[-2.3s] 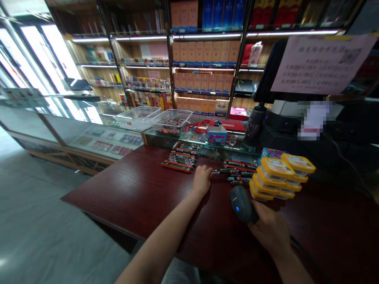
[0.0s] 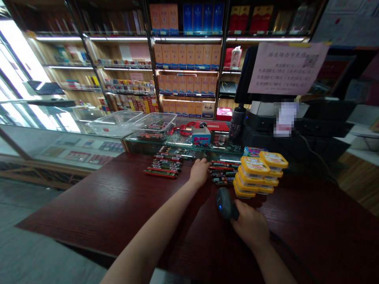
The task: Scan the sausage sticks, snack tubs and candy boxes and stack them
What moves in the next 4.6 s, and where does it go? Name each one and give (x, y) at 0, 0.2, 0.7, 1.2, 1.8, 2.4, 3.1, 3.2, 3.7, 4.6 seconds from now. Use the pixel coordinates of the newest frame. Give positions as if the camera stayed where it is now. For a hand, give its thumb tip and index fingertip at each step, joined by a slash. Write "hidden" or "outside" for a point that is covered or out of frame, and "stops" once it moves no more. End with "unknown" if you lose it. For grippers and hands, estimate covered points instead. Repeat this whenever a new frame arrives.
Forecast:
red wrapped sausage stick: (221, 166) (206, 166) (204, 171) (203, 171) (203, 168) (167, 159) (168, 162) (168, 162) (168, 162) hidden
left hand: (208, 169)/(211, 168) (197, 175)/(199, 173) (194, 178)/(196, 179) (195, 178)/(196, 180) (192, 177)/(195, 173) (155, 161)/(161, 156) (161, 167)/(163, 160) (165, 177)/(167, 165) (164, 178)/(166, 168) (218, 176)/(217, 172)
right hand: (235, 213)/(235, 210) (234, 212)/(233, 211) (223, 210)/(224, 201) (224, 207)/(225, 197) (233, 214)/(231, 204) (231, 217)/(229, 207) (233, 216)/(230, 206) (232, 216)/(229, 207) (232, 216)/(228, 208) (233, 213)/(234, 213)

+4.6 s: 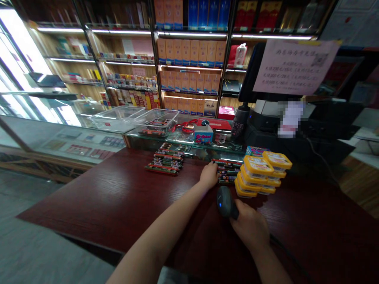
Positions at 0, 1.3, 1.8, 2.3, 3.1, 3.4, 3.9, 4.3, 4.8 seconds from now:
green and black sausage stick: (224, 165) (205, 166) (205, 167) (191, 151) (167, 159) (169, 159) (169, 159) (169, 159) hidden
left hand: (220, 175)/(219, 170) (197, 171)/(199, 179) (198, 172)/(201, 177) (192, 165)/(192, 165) (159, 161)/(162, 162) (158, 160)/(160, 159) (162, 173)/(166, 159) (162, 177)/(165, 160) (173, 176)/(174, 162)
right hand: (234, 212)/(234, 211) (224, 209)/(223, 198) (230, 209)/(230, 199) (236, 212)/(234, 202) (235, 213)/(233, 201) (234, 212)/(233, 201) (234, 211)/(233, 198) (233, 212)/(233, 203) (235, 215)/(233, 211)

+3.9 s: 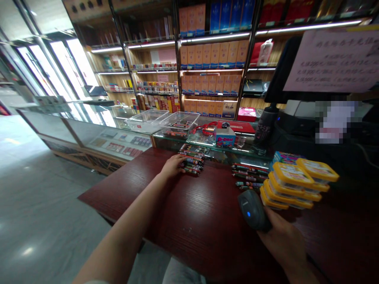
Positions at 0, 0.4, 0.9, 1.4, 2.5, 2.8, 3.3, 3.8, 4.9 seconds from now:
dark red sausage stick: hidden hidden (248, 179) (250, 180) (231, 176) (229, 171) (228, 172) (228, 170) (185, 170)
left hand: (185, 172)/(189, 158) (184, 175)/(187, 159) (195, 175)/(196, 162) (243, 182)/(245, 180) (221, 184)/(222, 181) (220, 181)/(220, 177) (219, 180)/(221, 177) (215, 175)/(220, 170) (178, 174)/(181, 170)
right hand: (261, 219)/(259, 205) (260, 220)/(259, 210) (261, 223)/(259, 219) (263, 225)/(260, 220) (254, 217)/(254, 210) (251, 215)/(250, 206) (254, 215)/(251, 204) (263, 222)/(261, 211) (262, 222)/(260, 213)

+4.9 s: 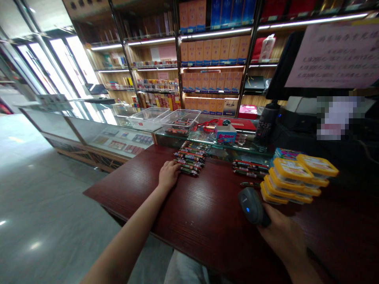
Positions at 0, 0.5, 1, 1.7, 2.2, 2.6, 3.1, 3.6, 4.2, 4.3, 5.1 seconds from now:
gray handheld barcode scanner: (253, 207) (251, 206) (253, 205) (254, 203) (255, 199) (253, 200) (251, 206) stops
red wrapped sausage stick: (250, 185) (250, 185) (253, 181) (229, 167) (226, 168) (228, 169) (200, 157) (188, 160) (187, 162) (187, 162) hidden
left hand: (179, 170)/(182, 166) (204, 176)/(208, 171) (249, 186)/(250, 178) (219, 170)/(218, 172) (218, 170)/(217, 171) (219, 170)/(217, 170) (188, 151)/(187, 155) (176, 154)/(174, 156) (183, 169)/(181, 168) (186, 174)/(183, 173) (213, 170)/(213, 169)
right hand: (262, 215)/(259, 207) (259, 217)/(260, 216) (264, 218)/(263, 215) (258, 213)/(258, 206) (252, 209)/(249, 198) (259, 211)/(259, 203) (259, 217)/(257, 206) (258, 216)/(256, 206) (257, 216)/(256, 208) (258, 216)/(256, 209) (261, 216)/(259, 213)

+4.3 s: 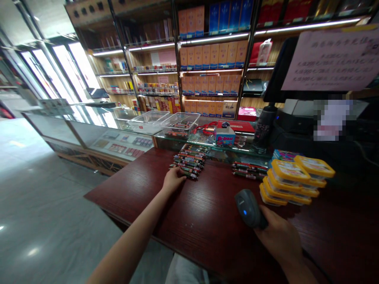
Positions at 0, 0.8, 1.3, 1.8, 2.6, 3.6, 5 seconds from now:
gray handheld barcode scanner: (250, 209) (250, 206) (249, 206) (249, 208) (253, 202) (252, 208) (251, 207)
green and black sausage stick: hidden (248, 173) (250, 174) (228, 172) (227, 171) (189, 161) hidden
left hand: (186, 177)/(183, 175) (213, 172)/(212, 171) (242, 179)/(242, 174) (220, 179)/(219, 179) (219, 177)/(218, 176) (179, 166)/(182, 161) (187, 168)/(191, 158)
right hand: (257, 218)/(256, 210) (261, 218)/(259, 215) (262, 218)/(259, 217) (259, 218)/(257, 216) (254, 213)/(251, 200) (259, 217)/(258, 207) (260, 216)/(258, 210)

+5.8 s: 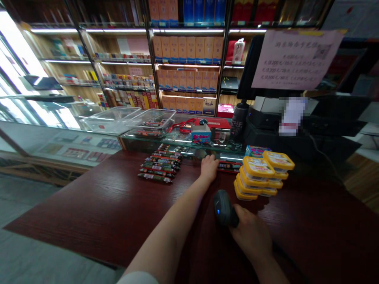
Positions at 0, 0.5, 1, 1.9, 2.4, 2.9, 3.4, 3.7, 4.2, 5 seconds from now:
green and black sausage stick: (226, 161) (203, 167) (200, 171) (200, 170) (168, 152) (169, 150) hidden hidden hidden hidden
dark wrapped sausage stick: hidden hidden hidden (224, 172) (224, 172) (224, 172) (224, 172) (223, 170) (218, 174) (201, 170)
left hand: (216, 164)/(218, 164) (197, 177)/(198, 174) (193, 182)/(194, 179) (191, 182)/(193, 176) (158, 155)/(162, 152) (160, 150)/(163, 151) (173, 153)/(177, 152) (207, 171)/(213, 167) (206, 178)/(208, 178) (193, 181)/(194, 179)
right hand: (235, 220)/(231, 213) (234, 220)/(230, 214) (224, 217)/(225, 203) (231, 221)/(228, 211) (230, 224)/(225, 214) (230, 225)/(224, 213) (231, 218)/(228, 214) (232, 217)/(230, 214) (233, 218)/(231, 213) (222, 220)/(222, 210)

